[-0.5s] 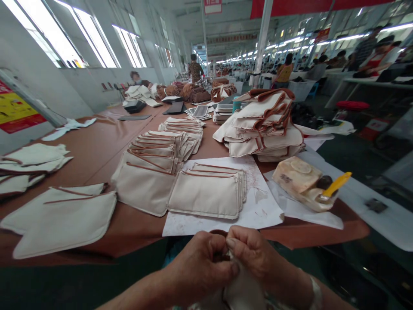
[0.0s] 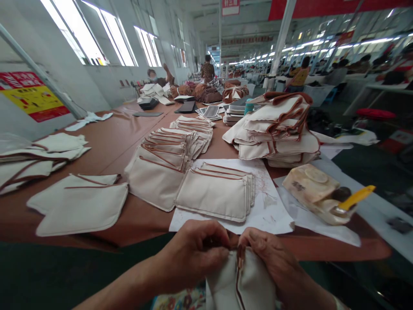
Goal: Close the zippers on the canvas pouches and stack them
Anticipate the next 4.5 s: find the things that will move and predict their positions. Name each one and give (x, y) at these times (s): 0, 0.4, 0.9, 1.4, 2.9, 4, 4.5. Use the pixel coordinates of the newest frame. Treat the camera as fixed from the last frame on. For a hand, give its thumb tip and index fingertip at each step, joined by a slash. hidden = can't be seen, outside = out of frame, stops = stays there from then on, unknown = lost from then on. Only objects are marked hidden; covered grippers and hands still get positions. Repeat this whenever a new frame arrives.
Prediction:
cream canvas pouch with brown trim: (239, 282) (239, 285) (238, 294) (238, 287) (242, 290) (239, 289) (243, 288)
left hand: (227, 256)/(228, 255) (224, 249)/(226, 256) (224, 250)/(228, 254) (231, 255)/(230, 255) (234, 251)/(243, 249) (238, 252)/(231, 258) (241, 262)/(240, 260)
right hand: (246, 235)/(244, 254) (232, 256)/(232, 263) (236, 270)/(243, 276) (236, 269)/(238, 276) (237, 265)/(243, 269) (240, 279)/(245, 274) (240, 253)/(242, 260)

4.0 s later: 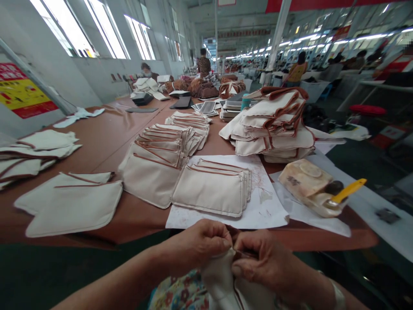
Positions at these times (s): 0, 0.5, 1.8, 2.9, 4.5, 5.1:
cream canvas pouch with brown trim: (234, 284) (237, 283) (238, 294) (244, 296) (270, 76) (271, 93)
left hand: (233, 247)/(226, 254) (236, 257)/(235, 255) (243, 265)/(235, 270) (244, 275)/(235, 275) (206, 195)/(206, 178) (236, 181)/(229, 174)
right hand: (235, 274)/(240, 269) (235, 248)/(237, 255) (252, 283)/(239, 280) (247, 264)/(256, 276) (276, 101)/(265, 110) (247, 178)/(244, 178)

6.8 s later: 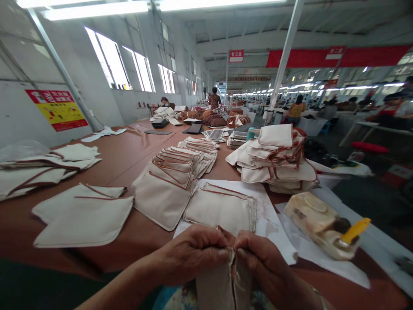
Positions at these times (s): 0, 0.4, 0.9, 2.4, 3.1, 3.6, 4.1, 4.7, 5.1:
cream canvas pouch with brown trim: (224, 280) (229, 285) (238, 289) (249, 302) (252, 299) outside (251, 297) (207, 286) (212, 272)
left hand: (235, 254)/(234, 270) (239, 260)/(232, 264) (234, 255)/(236, 266) (253, 269)/(239, 282) (253, 268)/(235, 278) (262, 287)/(241, 295) (253, 270)/(245, 287) (237, 268)/(212, 258) (193, 250)/(194, 252)
right hand: (240, 250)/(238, 263) (243, 245)/(244, 263) (235, 255)/(245, 261) (254, 271)/(263, 291) (265, 271)/(273, 290) (258, 279)/(267, 295) (260, 274)/(272, 290) (240, 265)/(226, 223) (238, 249)/(251, 257)

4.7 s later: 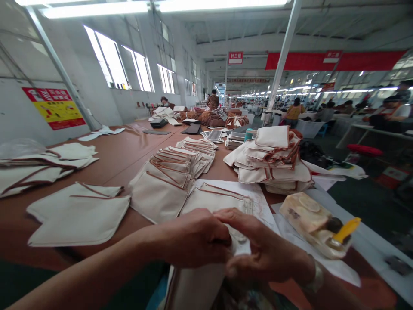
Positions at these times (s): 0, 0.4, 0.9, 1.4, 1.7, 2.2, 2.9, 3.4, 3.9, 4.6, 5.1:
cream canvas pouch with brown trim: (199, 282) (205, 270) (221, 278) (233, 277) (236, 279) (239, 281) (233, 287) (241, 298) (240, 294) (215, 237) (221, 213)
left hand: (227, 264)/(204, 255) (186, 248)/(188, 251) (230, 260)/(226, 270) (241, 254)/(233, 265) (247, 263)/(239, 266) (245, 257)/(236, 264) (250, 259)/(237, 273) (247, 271)/(239, 280) (245, 246)/(235, 273) unknown
right hand: (230, 261)/(219, 222) (230, 247)/(243, 255) (240, 263)/(239, 261) (245, 247)/(248, 260) (246, 247)/(248, 260) (240, 256)/(247, 259) (253, 268)/(249, 272) (249, 264)/(257, 286) (254, 267)/(262, 282) (237, 255)/(238, 261) (226, 183)/(226, 187)

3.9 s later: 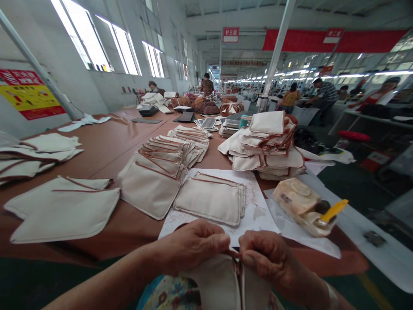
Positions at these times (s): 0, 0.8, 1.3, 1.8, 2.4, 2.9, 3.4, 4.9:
cream canvas pouch with brown trim: (229, 281) (203, 229) (211, 203) (265, 121) stops
cream canvas pouch with brown trim: (208, 201) (208, 201) (208, 201) (208, 201) (214, 199) (201, 248) (197, 274) (211, 272)
right hand: (243, 256)/(251, 269) (222, 252)/(226, 253) (215, 171)/(215, 175) (262, 145)/(261, 148) (237, 193)/(237, 188) (219, 218)/(210, 197) (211, 247)/(211, 253) (210, 241)/(219, 245)

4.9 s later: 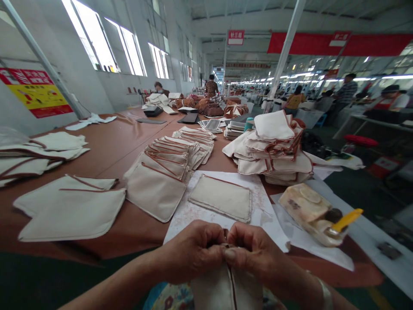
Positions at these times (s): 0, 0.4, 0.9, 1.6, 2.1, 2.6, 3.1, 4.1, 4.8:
cream canvas pouch with brown trim: (227, 284) (229, 284) (226, 286) (233, 288) (235, 284) (248, 280) (217, 268) (227, 280) (241, 287)
left hand: (232, 253)/(221, 261) (232, 252)/(225, 263) (241, 258)/(231, 269) (243, 262)/(229, 270) (230, 227)/(226, 265) (217, 276)/(199, 270) (189, 262)/(186, 262) (241, 268)/(228, 264) (248, 263)/(227, 262)
right hand: (228, 252)/(234, 255) (233, 252)/(232, 255) (248, 269)/(239, 266) (242, 258)/(248, 271) (245, 257)/(256, 269) (267, 231)/(272, 250) (245, 238)/(242, 239) (238, 250)/(240, 263) (236, 244)/(242, 258)

